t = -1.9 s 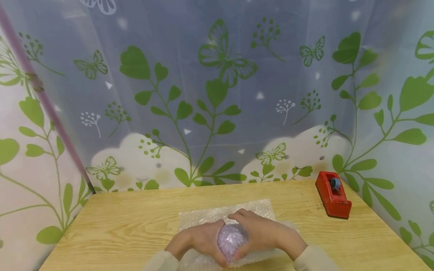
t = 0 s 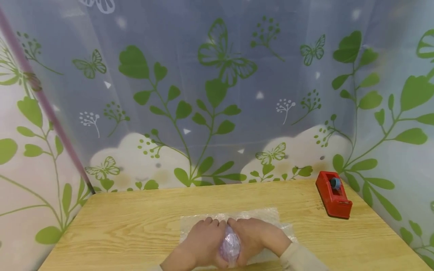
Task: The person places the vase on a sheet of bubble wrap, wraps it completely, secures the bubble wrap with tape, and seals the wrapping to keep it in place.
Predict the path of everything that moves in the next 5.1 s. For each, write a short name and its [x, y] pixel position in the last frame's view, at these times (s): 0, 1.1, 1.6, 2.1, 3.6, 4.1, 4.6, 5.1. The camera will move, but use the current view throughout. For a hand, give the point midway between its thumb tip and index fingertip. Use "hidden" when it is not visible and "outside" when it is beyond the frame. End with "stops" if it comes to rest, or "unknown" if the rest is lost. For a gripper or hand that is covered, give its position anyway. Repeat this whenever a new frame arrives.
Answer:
right hand: [232, 241] [230, 244] [229, 245] [229, 232] [229, 233] [230, 237] stops

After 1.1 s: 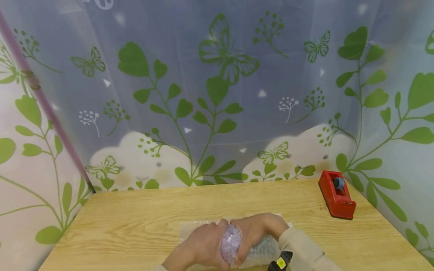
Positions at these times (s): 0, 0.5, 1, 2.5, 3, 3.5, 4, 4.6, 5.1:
left hand: [228, 244] [228, 246] [228, 244] [228, 235] [227, 239] [224, 240] [222, 236] stops
right hand: [232, 245] [231, 246] [230, 233] [230, 233] [231, 238] [232, 241] [231, 239] stops

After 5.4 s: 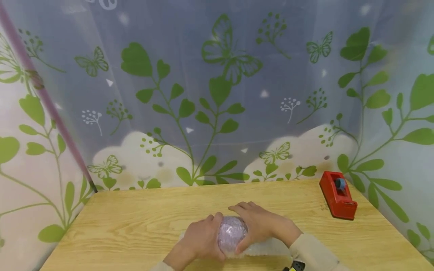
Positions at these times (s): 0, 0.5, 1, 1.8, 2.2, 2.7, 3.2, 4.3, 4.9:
right hand: [230, 223] [232, 226] [232, 226] [235, 240] [232, 236] [230, 236] [229, 229] [231, 228] [232, 235]

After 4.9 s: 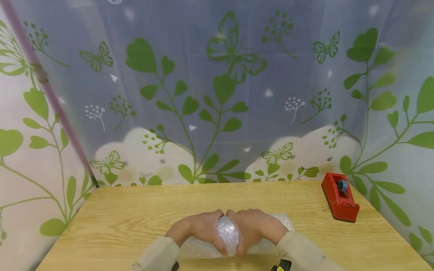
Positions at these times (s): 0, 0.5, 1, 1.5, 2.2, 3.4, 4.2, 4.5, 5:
purple and blue vase: [233, 234] [232, 232] [231, 236] [232, 237] [237, 234] [238, 243] [240, 239] [241, 238] [243, 236]
clear bubble wrap sheet: [235, 235] [233, 233] [231, 238] [232, 238] [238, 234] [240, 243] [241, 240] [241, 239] [243, 237]
right hand: [233, 234] [229, 234] [228, 236] [233, 236] [231, 226] [231, 236] [235, 233] [236, 229] [251, 222]

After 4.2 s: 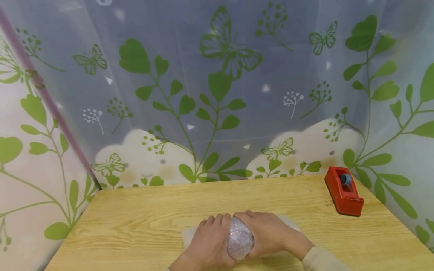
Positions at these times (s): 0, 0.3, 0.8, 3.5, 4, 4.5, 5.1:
right hand: [236, 231] [237, 228] [252, 220] unknown

